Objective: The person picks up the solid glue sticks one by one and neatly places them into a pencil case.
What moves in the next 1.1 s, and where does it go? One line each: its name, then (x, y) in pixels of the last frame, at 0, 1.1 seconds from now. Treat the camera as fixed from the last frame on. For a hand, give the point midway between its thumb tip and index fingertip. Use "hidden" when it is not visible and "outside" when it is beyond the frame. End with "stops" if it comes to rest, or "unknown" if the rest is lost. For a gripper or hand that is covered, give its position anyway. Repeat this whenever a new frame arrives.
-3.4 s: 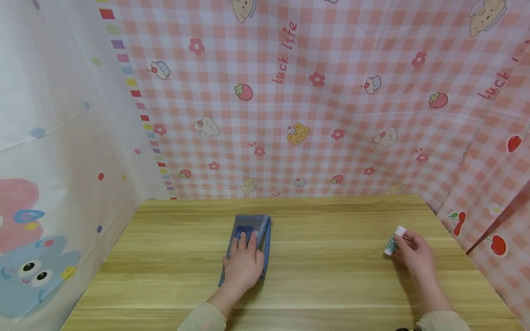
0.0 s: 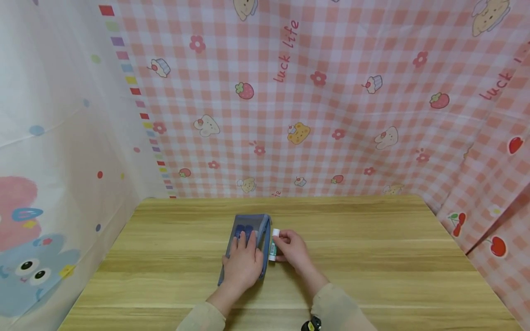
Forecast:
white and green glue stick: (274, 246) (262, 241)

